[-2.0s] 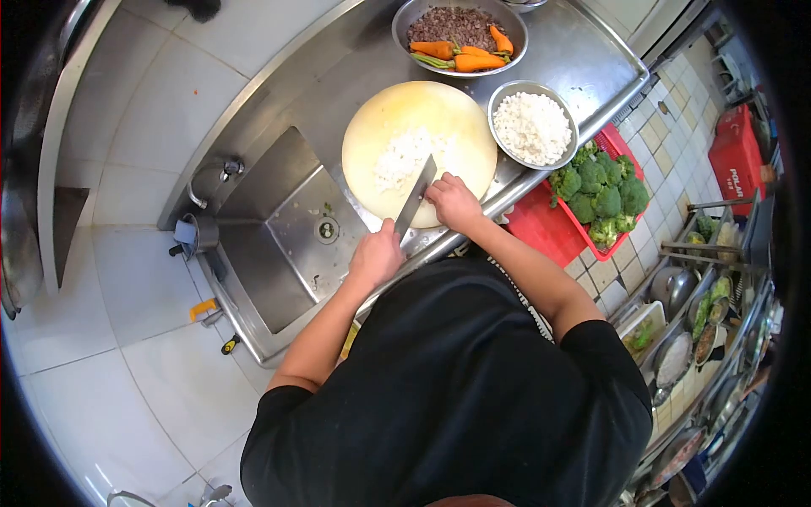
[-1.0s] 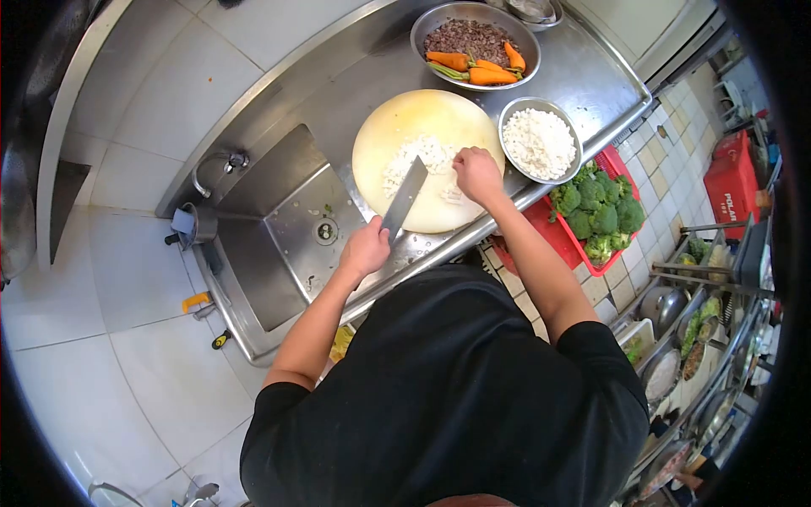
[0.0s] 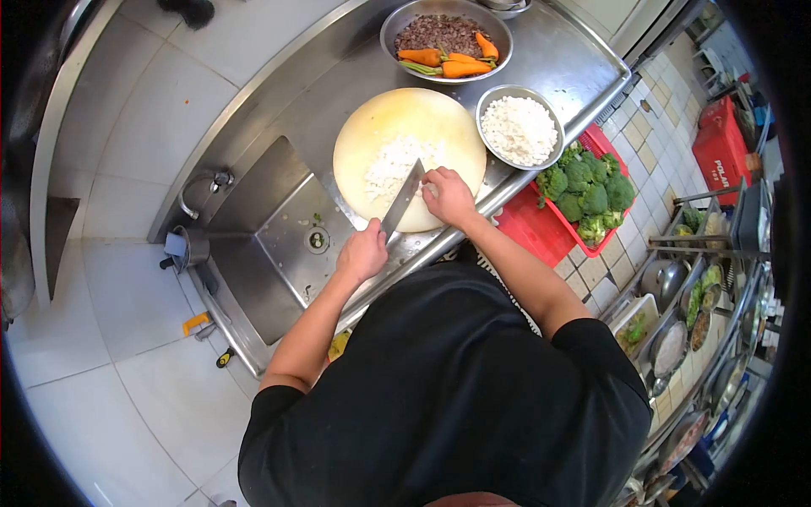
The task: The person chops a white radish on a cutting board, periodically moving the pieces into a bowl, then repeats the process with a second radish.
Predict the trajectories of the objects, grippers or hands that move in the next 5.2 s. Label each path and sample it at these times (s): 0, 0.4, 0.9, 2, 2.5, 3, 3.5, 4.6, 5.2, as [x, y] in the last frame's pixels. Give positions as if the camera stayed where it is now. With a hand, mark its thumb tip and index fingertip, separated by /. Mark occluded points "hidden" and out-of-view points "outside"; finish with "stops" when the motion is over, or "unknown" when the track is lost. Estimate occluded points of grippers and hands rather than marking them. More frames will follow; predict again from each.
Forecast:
cleaver with wooden handle: [402, 202] [407, 202] [414, 204] [428, 209] [433, 208] [436, 206] [405, 202] [403, 207] [479, 166]
chopped white radish pile: [397, 165] [397, 165] [397, 165] [397, 165] [397, 165] [397, 165] [397, 160] [412, 158] [407, 150]
left hand: [382, 234]/[376, 231] [391, 234]/[384, 232] [401, 237]/[393, 235] [413, 242]/[404, 241] [416, 242]/[408, 239] [417, 237]/[409, 233] [376, 222]/[393, 208] [405, 229]/[407, 235] [476, 183]/[474, 181]
right hand: [427, 190]/[427, 183] [428, 189]/[428, 184] [432, 192]/[432, 186] [446, 208]/[444, 198] [457, 206]/[453, 196] [458, 198]/[457, 197] [380, 184]/[401, 136] [402, 175]/[434, 158] [483, 120]/[523, 109]

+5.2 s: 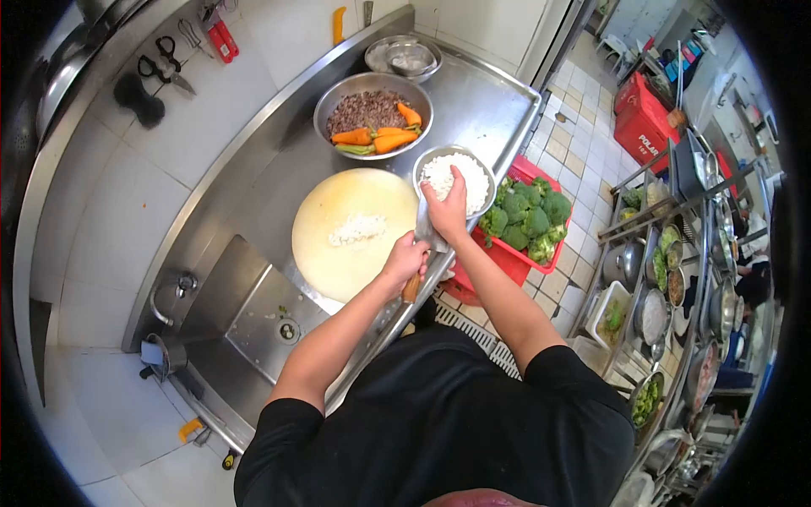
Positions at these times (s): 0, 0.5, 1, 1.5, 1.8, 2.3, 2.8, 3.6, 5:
cleaver with wooden handle: [427, 228] [425, 222] [414, 221] [339, 226] [332, 244] [334, 215] [299, 264] [385, 248] [331, 279]
chopped white radish pile: [359, 229] [359, 229] [359, 229] [362, 227] [360, 233] [362, 236] [351, 245] [380, 211] [453, 183]
left hand: [428, 244]/[426, 243] [421, 242]/[422, 239] [409, 245]/[409, 246] [325, 262]/[326, 239] [321, 282]/[322, 261] [317, 247]/[319, 230] [286, 286]/[291, 294] [389, 265]/[392, 270] [326, 309]/[330, 308]
right hand: [422, 187]/[454, 167] [428, 171]/[434, 153] [444, 163]/[457, 149] [399, 228]/[397, 200] [356, 242]/[370, 215] [383, 248]/[405, 215] [353, 245]/[364, 211] [382, 207]/[389, 193] [375, 236]/[377, 209]

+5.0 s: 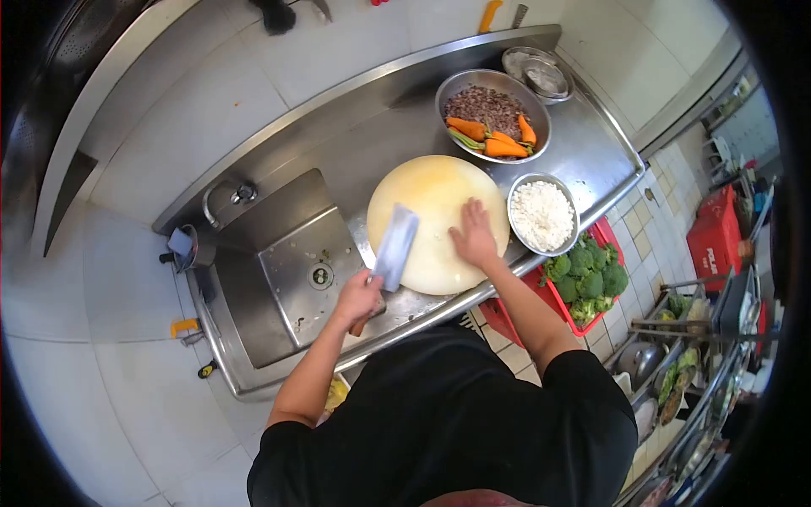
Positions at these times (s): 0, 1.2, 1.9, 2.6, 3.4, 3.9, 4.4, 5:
cleaver with wooden handle: [394, 251] [452, 208] [408, 208] stops
left hand: [379, 278]/[382, 278] [435, 245]/[445, 224] [402, 302]/[401, 295] [375, 292]/[371, 292] [359, 282]/[384, 300] [360, 291]/[375, 295] [352, 305]/[361, 305] [301, 395]/[302, 397]
right hand: [453, 230]/[465, 206] [516, 247]/[526, 239] [490, 259]/[494, 244] [438, 298]/[435, 292] [417, 318]/[397, 307] [350, 325]/[336, 317] [338, 330]/[325, 304] [335, 277]/[336, 274]

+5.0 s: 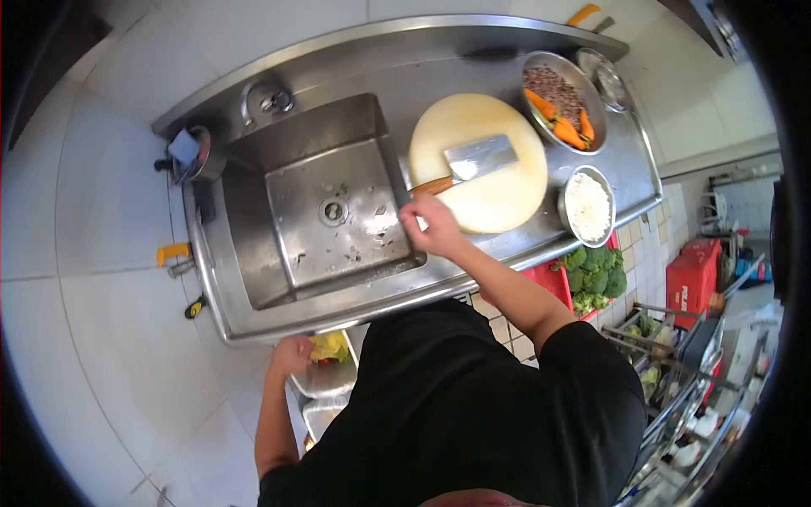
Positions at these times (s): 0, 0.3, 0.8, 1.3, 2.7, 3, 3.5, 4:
cleaver with wooden handle: [474, 161] [474, 161] [479, 176] [452, 195] [457, 179] [457, 179] [449, 177] [478, 229]
round cream cutting board: [478, 162] [478, 163] [483, 180] [491, 181] [485, 180] stops
left hand: [313, 347]/[313, 350] [302, 303]/[302, 302] [457, 218]/[452, 200] [424, 226]/[421, 208] [432, 186]/[427, 184] [322, 211]/[323, 195] [417, 220]/[408, 201] [456, 261]/[448, 263]
right hand: [405, 217]/[406, 214] [486, 191]/[492, 190] [493, 219]/[498, 213] [522, 189]/[538, 176] [526, 191]/[532, 176] [538, 200]/[543, 183] [496, 200]/[505, 177] [479, 238]/[499, 208]

